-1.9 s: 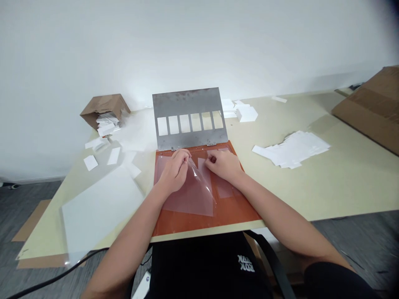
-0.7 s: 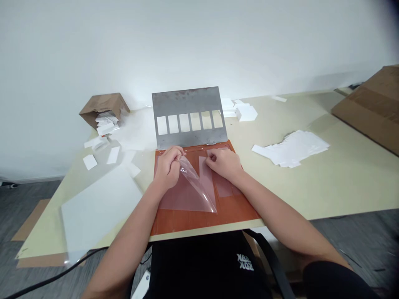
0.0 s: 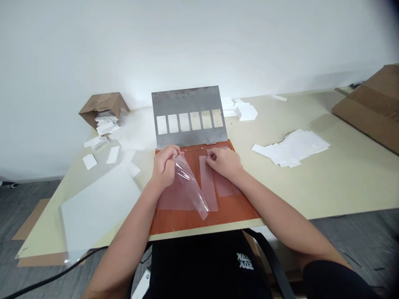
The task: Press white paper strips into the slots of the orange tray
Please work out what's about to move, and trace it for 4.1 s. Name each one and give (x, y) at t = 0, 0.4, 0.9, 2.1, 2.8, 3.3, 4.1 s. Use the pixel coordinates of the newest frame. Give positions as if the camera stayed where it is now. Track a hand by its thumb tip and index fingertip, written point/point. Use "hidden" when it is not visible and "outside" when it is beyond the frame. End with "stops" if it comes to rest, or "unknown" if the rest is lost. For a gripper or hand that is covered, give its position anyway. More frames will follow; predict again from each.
clear plastic backing sheet: (184, 187) (184, 187) (184, 187) (180, 186) (179, 191) stops
right hand: (212, 158)/(212, 161) (212, 158)/(212, 161) (212, 158)/(212, 161) (212, 157)/(212, 159) (210, 152)/(208, 152) (207, 157)/(206, 158) (204, 158)/(206, 158)

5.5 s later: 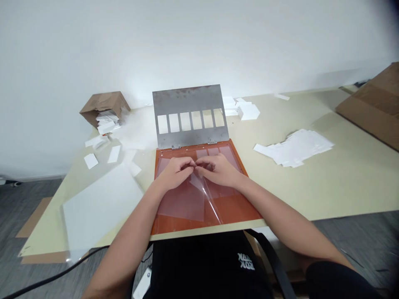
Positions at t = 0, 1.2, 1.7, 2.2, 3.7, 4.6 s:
clear plastic backing sheet: (187, 194) (188, 194) (180, 195) (182, 197) (168, 199) (148, 207)
translucent white strip: hidden (209, 183) (203, 178) (196, 177) (193, 181) (193, 179)
left hand: (190, 169)/(192, 174) (193, 172)/(191, 178) (179, 172)/(174, 180) (174, 172)/(169, 179) (145, 171)/(137, 173) (146, 172)/(137, 174)
right hand: (197, 168)/(194, 170) (206, 161)/(206, 168) (193, 157)/(192, 163) (195, 157)/(195, 161) (196, 156)/(196, 161) (198, 152)/(198, 158)

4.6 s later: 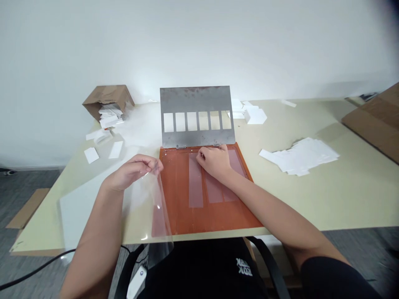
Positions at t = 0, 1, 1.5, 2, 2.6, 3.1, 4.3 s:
clear plastic backing sheet: (152, 208) (169, 197) (170, 196) (171, 196) (170, 194) (169, 195) (175, 208)
left hand: (151, 171)/(141, 173) (151, 165)/(147, 167) (159, 166)/(154, 170) (158, 165)/(154, 171) (158, 163)/(157, 168) (160, 163)/(157, 168) (175, 186)/(167, 177)
right hand: (203, 153)/(202, 159) (198, 158)/(200, 162) (195, 159)/(198, 164) (196, 160)/(198, 165) (196, 160)/(198, 166) (196, 160)/(198, 166) (181, 177)/(184, 176)

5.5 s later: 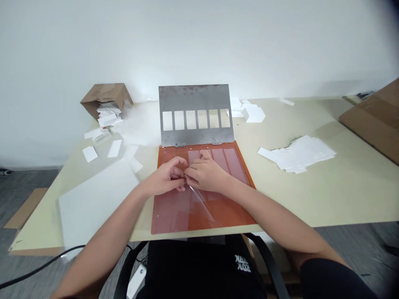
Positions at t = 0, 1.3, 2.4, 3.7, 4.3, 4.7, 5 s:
clear plastic backing sheet: (183, 209) (178, 207) (177, 205) (172, 204) stops
translucent white strip: hidden (192, 188) (190, 184) (182, 186) (181, 187) stops
left hand: (186, 182)/(186, 170) (181, 178)/(180, 163) (174, 181)/(178, 159) (160, 190)/(167, 169) (157, 191)/(165, 169) (158, 193)/(164, 172) (158, 195)/(170, 171)
right hand: (187, 173)/(193, 178) (183, 169)/(187, 177) (184, 166)/(184, 170) (184, 164)/(185, 168) (183, 165)/(184, 170) stops

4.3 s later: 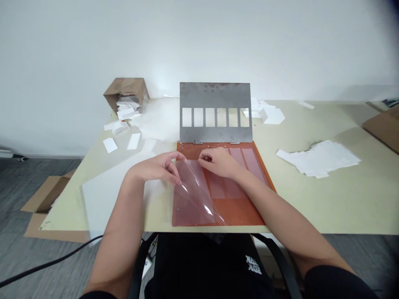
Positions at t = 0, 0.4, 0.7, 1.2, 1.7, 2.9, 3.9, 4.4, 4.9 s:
translucent white strip: (200, 182) (200, 182) (200, 183) (200, 180) (202, 181) (205, 180) (210, 181) stops
left hand: (180, 184)/(186, 164) (181, 186)/(185, 166) (181, 188)/(190, 165) (182, 185)/(189, 168) (176, 187)/(189, 166) (165, 193)/(188, 175) (161, 196)/(187, 180) (160, 197)/(188, 183) (160, 198)/(187, 185)
right hand: (203, 161)/(203, 166) (202, 161)/(203, 166) (203, 160)/(204, 164) (204, 158)/(205, 163) (204, 158)/(205, 163) (205, 154)/(206, 159) stops

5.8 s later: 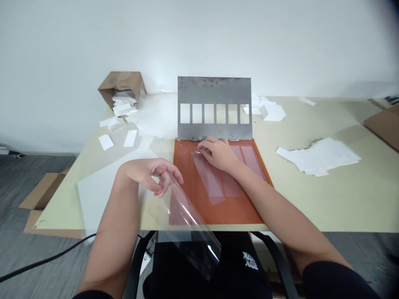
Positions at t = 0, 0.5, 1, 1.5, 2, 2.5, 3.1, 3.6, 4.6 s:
clear plastic backing sheet: (184, 226) (185, 226) (184, 232) (165, 220) (162, 209) (161, 205) (188, 211) (195, 213) (188, 212)
translucent white strip: (208, 177) (208, 178) (201, 172) (200, 170) (200, 170) (200, 170) (200, 170) (200, 170) hidden
left hand: (157, 194)/(183, 186) (157, 194)/(182, 185) (159, 193)/(178, 185) (162, 156)/(175, 179) (173, 176)/(183, 159) (178, 169)/(188, 154) (194, 178)/(201, 155) (194, 184)/(203, 154) (190, 179)/(199, 147)
right hand: (204, 148)/(199, 150) (202, 158)/(199, 157) (201, 154)/(200, 152) (201, 152)/(201, 152) (200, 151)/(201, 152) (198, 152)/(197, 153) (190, 167)/(191, 171) (193, 171)/(193, 174) (193, 168)/(195, 175)

